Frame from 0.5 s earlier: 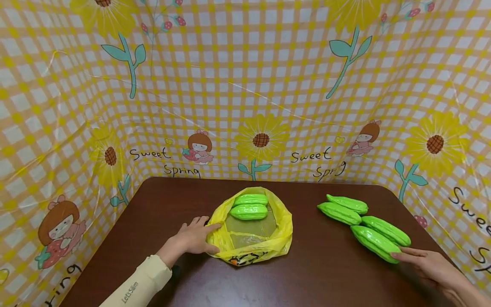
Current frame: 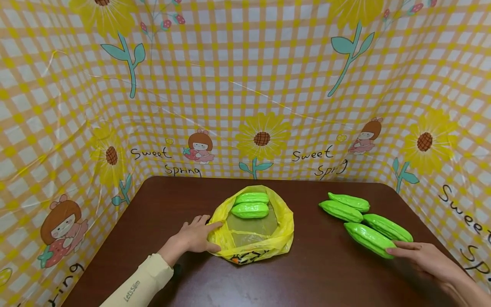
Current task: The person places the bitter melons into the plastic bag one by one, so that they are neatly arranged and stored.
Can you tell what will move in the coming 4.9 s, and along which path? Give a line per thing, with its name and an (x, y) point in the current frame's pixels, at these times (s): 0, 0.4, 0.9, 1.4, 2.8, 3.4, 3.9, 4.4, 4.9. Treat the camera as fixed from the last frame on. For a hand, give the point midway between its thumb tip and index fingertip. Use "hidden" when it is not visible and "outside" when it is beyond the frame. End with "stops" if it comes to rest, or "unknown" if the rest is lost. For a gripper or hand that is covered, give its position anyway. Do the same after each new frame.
green bitter melon: (369, 238) (362, 234) (349, 223) (334, 214) (282, 204) (265, 206) (256, 212) (253, 218) (252, 220)

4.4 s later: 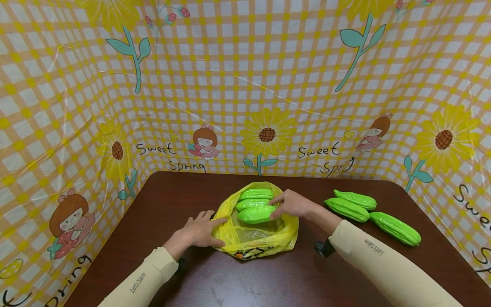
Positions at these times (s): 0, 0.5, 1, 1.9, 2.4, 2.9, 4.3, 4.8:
right hand: (281, 210) (281, 213) (281, 216) (285, 214) (298, 206) (317, 203) (361, 201) (366, 205)

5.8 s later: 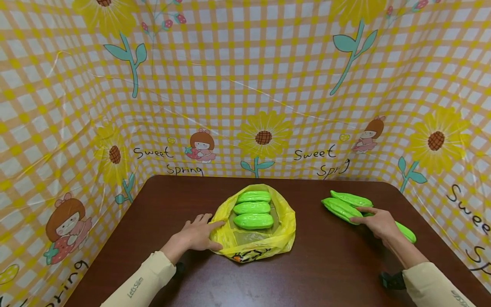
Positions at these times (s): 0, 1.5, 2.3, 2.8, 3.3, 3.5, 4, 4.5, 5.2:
green bitter melon: (343, 211) (339, 210) (320, 205) (308, 205) (291, 207) (284, 210) (271, 217) (261, 224) (258, 230)
right hand: (363, 212) (360, 212) (343, 206) (329, 204) (312, 205) (306, 207) (293, 213) (284, 218) (279, 225)

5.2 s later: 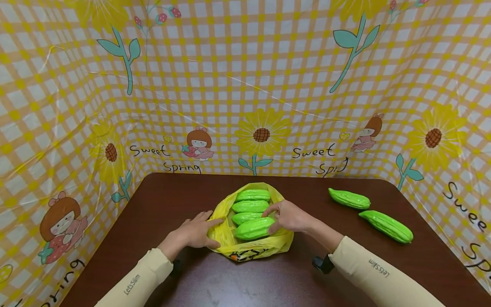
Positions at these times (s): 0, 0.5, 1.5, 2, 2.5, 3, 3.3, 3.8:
right hand: (277, 223) (276, 227) (275, 230) (275, 230) (278, 225) (296, 213) (310, 212) (334, 210)

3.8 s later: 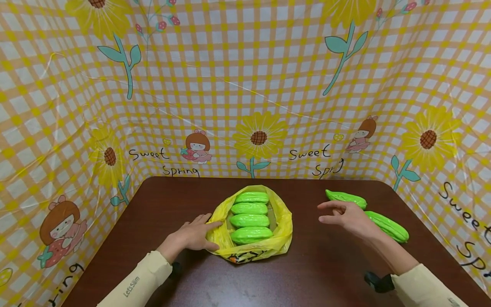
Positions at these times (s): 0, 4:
green bitter melon: (386, 226) (365, 216)
right hand: (330, 210) (393, 215)

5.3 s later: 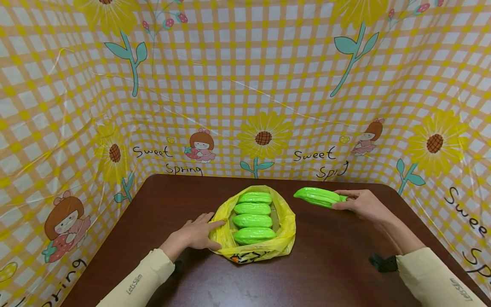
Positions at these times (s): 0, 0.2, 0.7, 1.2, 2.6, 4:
green bitter melon: (319, 197) (311, 197) (292, 193) (275, 193) (257, 195) (257, 196)
right hand: (344, 196) (336, 196) (317, 193) (300, 192) (281, 193) (335, 188)

